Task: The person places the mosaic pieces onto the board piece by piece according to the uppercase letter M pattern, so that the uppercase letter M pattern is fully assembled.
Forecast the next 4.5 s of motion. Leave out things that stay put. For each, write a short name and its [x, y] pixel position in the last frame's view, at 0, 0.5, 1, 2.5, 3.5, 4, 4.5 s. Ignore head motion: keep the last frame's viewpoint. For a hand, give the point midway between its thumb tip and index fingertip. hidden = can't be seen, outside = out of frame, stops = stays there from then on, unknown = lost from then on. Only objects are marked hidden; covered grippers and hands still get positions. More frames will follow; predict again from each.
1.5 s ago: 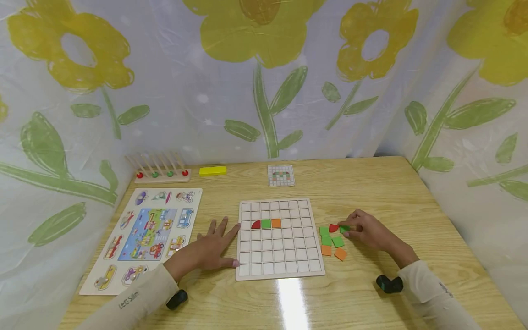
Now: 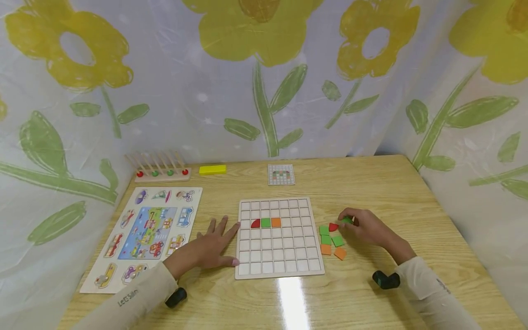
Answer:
green square tile: [347, 220] [336, 221] [325, 221] [300, 222] [288, 221] stops
right hand: [331, 222] [322, 221] [315, 221] [291, 224] [280, 221] stops

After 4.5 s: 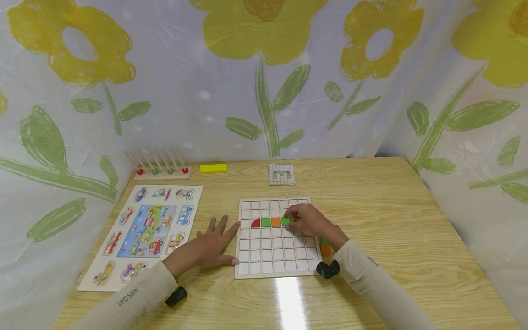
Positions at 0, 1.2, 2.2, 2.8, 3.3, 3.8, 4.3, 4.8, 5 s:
red quarter-circle tile: hidden [333, 228] [334, 228] [333, 226] [331, 220] [323, 223] [317, 219] [310, 221] [309, 220]
right hand: [278, 222] [318, 216] [324, 227] [324, 229] [318, 223] [313, 226] [305, 223] [300, 223] [298, 221]

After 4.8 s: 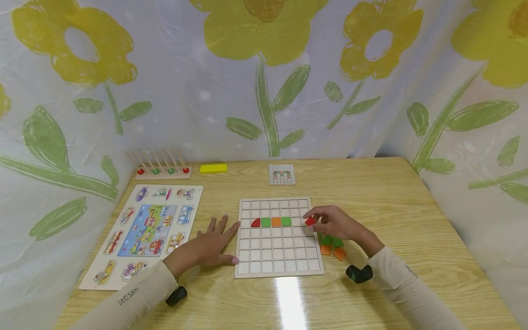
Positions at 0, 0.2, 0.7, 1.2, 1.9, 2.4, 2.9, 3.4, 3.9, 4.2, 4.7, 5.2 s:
red quarter-circle tile: [310, 221] [309, 220] [303, 220] [302, 219] [298, 220] stops
right hand: [300, 223] [298, 221] [296, 220] [294, 219] [292, 220] [289, 219] [291, 222] [291, 221] [296, 217] [304, 219] [321, 227] [329, 239]

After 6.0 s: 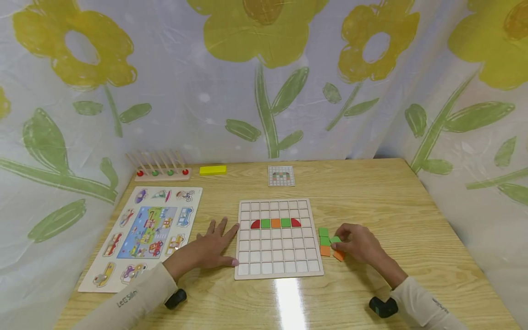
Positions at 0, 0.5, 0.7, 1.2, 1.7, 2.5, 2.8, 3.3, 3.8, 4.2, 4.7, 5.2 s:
green square tile: [335, 240] [334, 235] [331, 231] [324, 232] [309, 230] [287, 229] [283, 231] [276, 232] [267, 233] [261, 233] [258, 232] [256, 234]
right hand: [327, 240] [326, 234] [322, 231] [314, 231] [299, 231] [278, 232] [274, 234] [268, 234] [260, 234] [256, 232] [251, 232] [250, 234]

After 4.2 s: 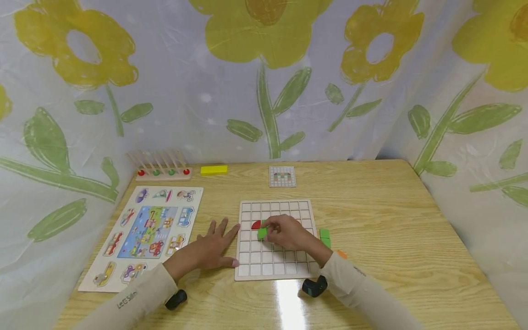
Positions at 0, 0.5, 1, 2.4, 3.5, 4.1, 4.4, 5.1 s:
right hand: [257, 233] [252, 233] [250, 235] [255, 226] [309, 237] [331, 253] stops

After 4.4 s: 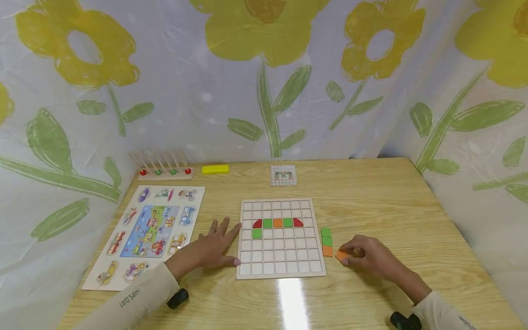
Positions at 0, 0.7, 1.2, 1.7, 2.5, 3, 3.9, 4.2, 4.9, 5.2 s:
orange square tile: [341, 256] [341, 255] [340, 253] [334, 245] [303, 239] [288, 239] [272, 238] [269, 240] [263, 243] [260, 243]
right hand: [333, 254] [333, 255] [331, 253] [324, 242] [292, 237] [278, 240] [265, 239] [262, 241] [256, 244] [255, 243]

